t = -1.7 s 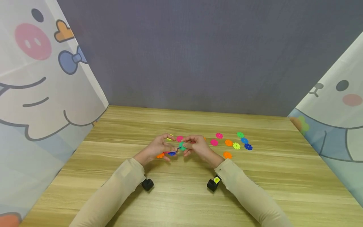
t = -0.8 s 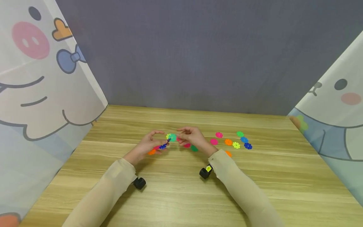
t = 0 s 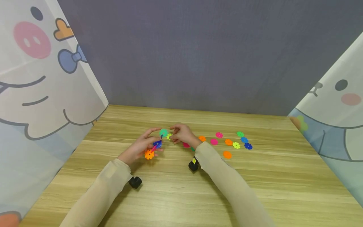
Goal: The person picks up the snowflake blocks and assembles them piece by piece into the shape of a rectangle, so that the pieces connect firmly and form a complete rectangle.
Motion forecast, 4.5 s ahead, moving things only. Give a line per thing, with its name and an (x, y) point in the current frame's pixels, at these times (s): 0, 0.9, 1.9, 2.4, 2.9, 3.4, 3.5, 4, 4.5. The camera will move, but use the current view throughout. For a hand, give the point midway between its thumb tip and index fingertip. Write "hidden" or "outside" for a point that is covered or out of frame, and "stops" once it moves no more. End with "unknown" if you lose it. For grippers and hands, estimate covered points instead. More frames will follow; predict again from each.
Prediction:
multicolored snowflake block chain: (157, 144) (156, 144) (163, 144) (169, 145) (171, 147) stops
yellow snowflake block: (170, 136) (170, 136) (177, 137) (181, 136) (180, 136) (180, 135) (180, 135) (180, 134) (177, 134)
left hand: (158, 134) (158, 133) (163, 134) (168, 136) (171, 137) stops
right hand: (167, 135) (167, 139) (175, 138) (180, 137) stops

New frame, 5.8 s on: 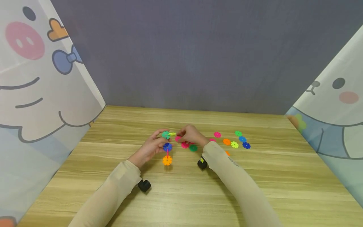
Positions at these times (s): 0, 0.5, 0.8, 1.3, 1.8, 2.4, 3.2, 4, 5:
yellow snowflake block: (172, 134) (170, 134) (169, 135) (170, 135) (172, 136) (175, 137) (176, 138) (175, 141) (172, 140)
left hand: (166, 136) (165, 136) (166, 135) (166, 134) (168, 135) (172, 135) stops
right hand: (175, 141) (176, 141) (177, 140) (181, 136) (183, 136) (182, 137) (181, 139) (182, 137) (183, 143)

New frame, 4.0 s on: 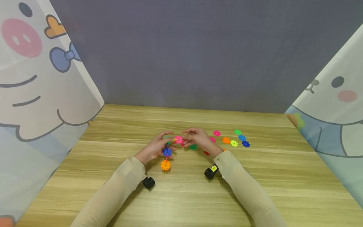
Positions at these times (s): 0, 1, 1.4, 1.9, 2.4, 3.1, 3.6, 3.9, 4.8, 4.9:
pink snowflake block: (179, 140) (175, 137) (174, 136) (173, 136) (172, 136) (175, 137) (177, 138) stops
pink snowflake block: (184, 144) (184, 144) (184, 143) (184, 143) (184, 143) (185, 138) (184, 137) stops
right hand: (182, 136) (183, 142) (182, 145) (182, 146) (183, 144) (186, 139) stops

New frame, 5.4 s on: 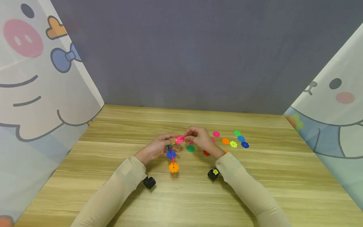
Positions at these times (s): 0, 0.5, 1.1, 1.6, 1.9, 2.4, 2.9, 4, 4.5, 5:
yellow snowflake block: (175, 142) (173, 145) (169, 146) (167, 146) (167, 146) (167, 148) (167, 148) (169, 147) stops
pink snowflake block: (183, 137) (183, 137) (179, 138) (177, 138) (176, 138) (176, 138) (177, 137) (180, 138) stops
green snowflake block: (191, 148) (191, 148) (191, 148) (190, 147) (190, 148) (190, 148) (191, 147) (187, 135) stops
right hand: (184, 139) (184, 139) (189, 145) (188, 150) (188, 150) (190, 152) (190, 147) (187, 134) stops

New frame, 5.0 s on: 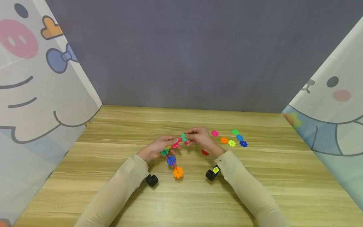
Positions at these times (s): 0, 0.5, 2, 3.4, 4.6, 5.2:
pink snowflake block: (187, 143) (187, 143) (188, 144) (191, 137) (188, 136) (188, 135)
left hand: (178, 142) (177, 141) (177, 135) (178, 137) (180, 140) (180, 138)
right hand: (184, 136) (182, 135) (186, 146) (191, 138) (188, 135) (188, 134)

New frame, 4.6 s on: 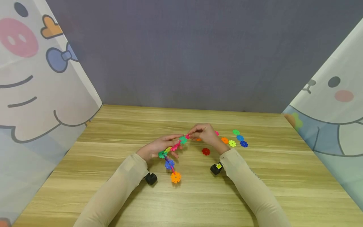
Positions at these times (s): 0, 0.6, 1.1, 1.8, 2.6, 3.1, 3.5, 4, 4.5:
pink snowflake block: (179, 144) (179, 143) (179, 144) (180, 143) (174, 141) stops
green snowflake block: (183, 140) (183, 139) (183, 140) (184, 139) (177, 135) stops
pink snowflake block: (188, 136) (188, 135) (187, 136) (186, 134) (181, 131) (178, 131) (176, 130) (178, 131) (177, 128)
orange snowflake block: (199, 139) (199, 139) (199, 139) (199, 139) (199, 139) (198, 137) (198, 137) (197, 137) (192, 129)
left hand: (181, 140) (180, 138) (180, 139) (181, 139) (176, 136) (175, 136) (177, 134) (178, 133) (177, 130)
right hand: (189, 135) (188, 134) (188, 135) (188, 134) (195, 131) (197, 137) (197, 139) (196, 138) (191, 129)

